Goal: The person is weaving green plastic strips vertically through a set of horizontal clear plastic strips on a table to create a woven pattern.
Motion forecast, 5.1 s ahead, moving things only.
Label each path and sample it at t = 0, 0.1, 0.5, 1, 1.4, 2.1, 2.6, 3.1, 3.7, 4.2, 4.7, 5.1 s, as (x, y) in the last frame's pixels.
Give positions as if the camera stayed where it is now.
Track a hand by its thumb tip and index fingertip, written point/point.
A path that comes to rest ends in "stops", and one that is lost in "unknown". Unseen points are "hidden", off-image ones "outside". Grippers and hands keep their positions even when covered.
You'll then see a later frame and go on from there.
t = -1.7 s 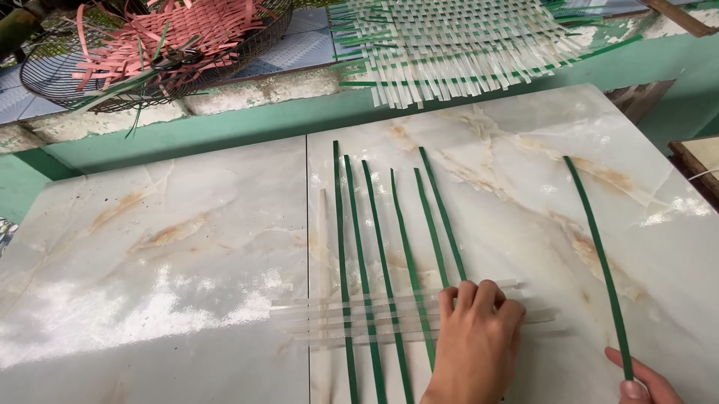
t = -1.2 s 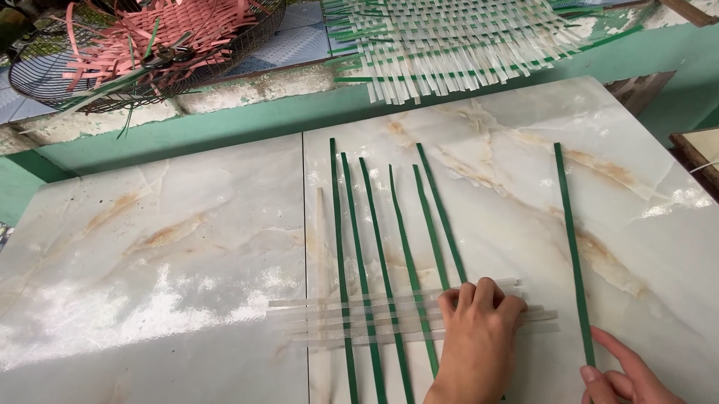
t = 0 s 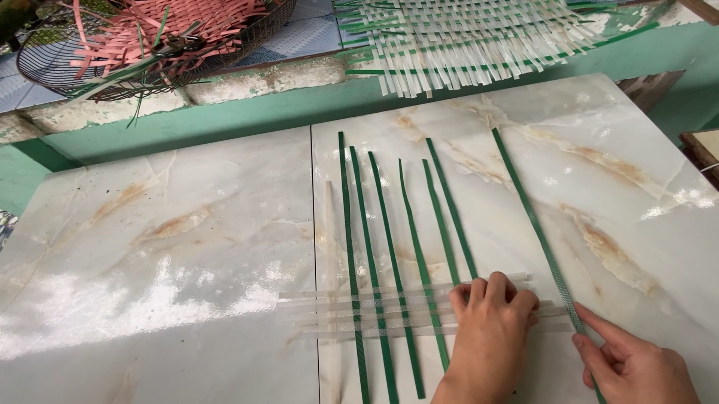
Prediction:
long green plastic strip: (553, 264) (557, 265) (565, 267) (556, 267) (547, 268) (538, 272) (532, 274) (525, 270) (528, 273) (532, 274) stops
left hand: (521, 312)/(527, 313) (524, 312)/(527, 310) (508, 330)/(526, 313) (515, 322)/(528, 313) (524, 315)/(530, 313) (526, 321)/(526, 301) (493, 323)/(518, 304) (494, 319)/(528, 292) (505, 307)/(517, 292) (497, 303)/(512, 288) (492, 317)/(512, 289) (496, 318)/(505, 288)
right hand: (580, 341)/(575, 309) (580, 341)/(578, 307) (581, 348)/(581, 319) (574, 346)/(571, 345) (585, 344)/(579, 331) (557, 361)/(557, 325) (555, 359)/(552, 326) (548, 362)/(544, 328) (553, 354)/(548, 338) (539, 357)/(540, 324) (542, 355)/(540, 342) (547, 359)/(544, 344)

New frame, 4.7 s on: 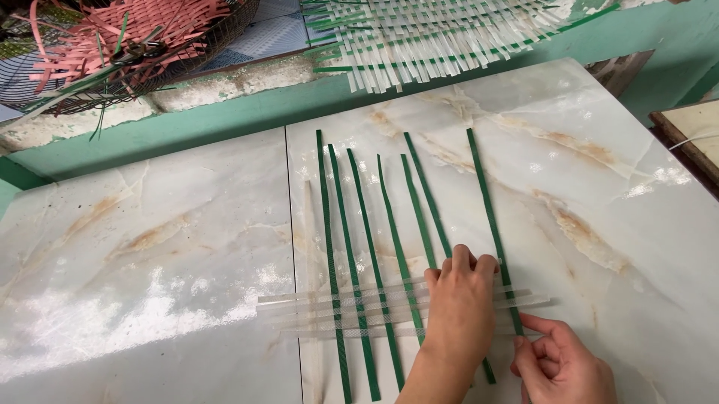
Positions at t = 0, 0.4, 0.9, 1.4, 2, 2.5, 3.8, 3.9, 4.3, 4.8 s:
lattice of green and clear plastic strips: (399, 301) (399, 301) (399, 301) (399, 301) (399, 301) (399, 301) (399, 301) (399, 301) (399, 307) (402, 319)
left hand: (470, 307)/(488, 277) (475, 307)/(483, 277) (473, 308)/(485, 279) (464, 303)/(484, 284) (459, 310)/(478, 285) (476, 299)/(480, 272) (472, 298)/(479, 286) (469, 299)/(479, 286) (458, 285)/(474, 286) (467, 281)/(477, 279)

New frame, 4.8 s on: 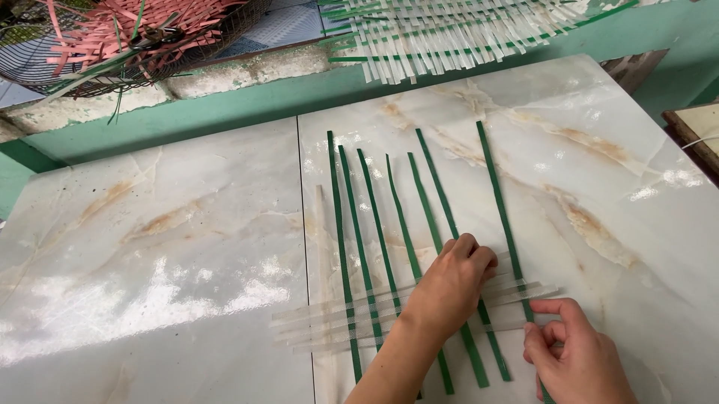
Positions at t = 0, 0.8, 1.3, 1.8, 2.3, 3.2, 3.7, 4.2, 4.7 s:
long green plastic strip: (513, 256) (488, 256) (499, 259) (484, 260) (485, 255) (480, 250) (484, 249) stops
lattice of green and clear plastic strips: (411, 304) (412, 305) (422, 305) (418, 312) (418, 307) (418, 307) (420, 309) (420, 309) (423, 314)
left hand: (476, 269)/(487, 267) (489, 274)/(487, 259) (499, 343)/(471, 289) (494, 350)/(467, 293) (489, 353)/(465, 298) (489, 353)/(464, 295) (460, 347)/(452, 279) (441, 331)/(444, 279) (372, 353)/(370, 294)
right hand: (527, 329)/(532, 317) (516, 347)/(527, 310) (545, 356)/(541, 337) (515, 355)/(509, 330) (514, 375)/(512, 335) (523, 356)/(520, 331) (513, 345)/(500, 274) (484, 323)/(457, 256) (486, 325)/(464, 252)

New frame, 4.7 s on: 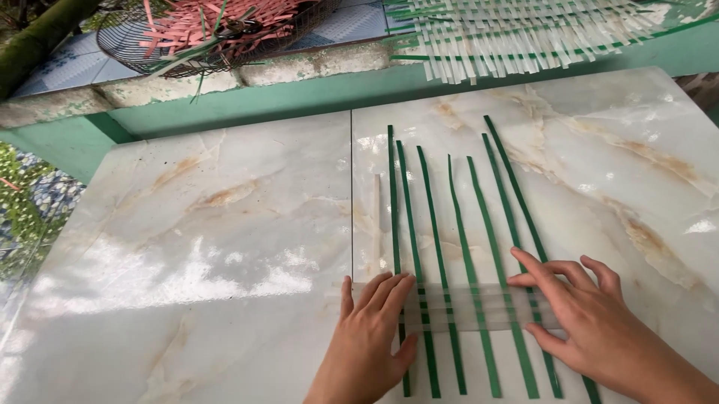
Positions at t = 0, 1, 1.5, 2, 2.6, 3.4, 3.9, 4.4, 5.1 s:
lattice of green and clear plastic strips: (465, 307) (463, 307) (466, 300) (465, 294) (465, 294) (469, 293) (469, 296) (472, 301) (473, 307)
left hand: (414, 336)/(417, 280) (408, 332)/(340, 271) (286, 280)/(323, 246) (294, 267)/(336, 234) (294, 274)/(343, 235) (312, 269)/(356, 234) (343, 263)/(345, 236) (467, 338)/(448, 264) (468, 313)/(436, 259)
right hand: (529, 328)/(513, 252) (549, 319)/(569, 260) (704, 259)/(591, 234) (693, 236)/(564, 217) (676, 237)/(550, 221) (665, 245)/(541, 220) (646, 242)/(578, 224) (528, 292)/(530, 248) (512, 298)/(532, 252)

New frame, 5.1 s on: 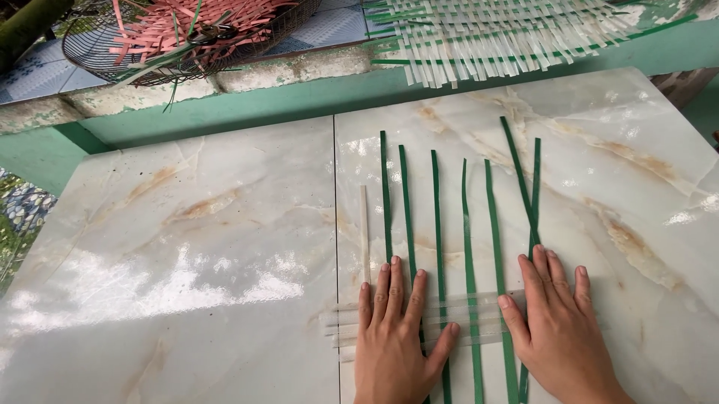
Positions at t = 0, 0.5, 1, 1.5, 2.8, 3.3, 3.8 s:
long green plastic strip: (539, 252) (539, 253) (548, 254) (553, 257) (555, 263) (555, 263) (548, 254)
left hand: (457, 324)/(423, 269) (470, 344)/(451, 283) (465, 335)/(439, 279) (467, 337)/(437, 278) (465, 340)/(439, 282) stops
right hand: (501, 305)/(519, 257) (492, 310)/(491, 260) (468, 315)/(481, 257) (464, 310)/(455, 266) (576, 292)/(584, 253) (511, 339)/(519, 248) (518, 365)/(508, 256)

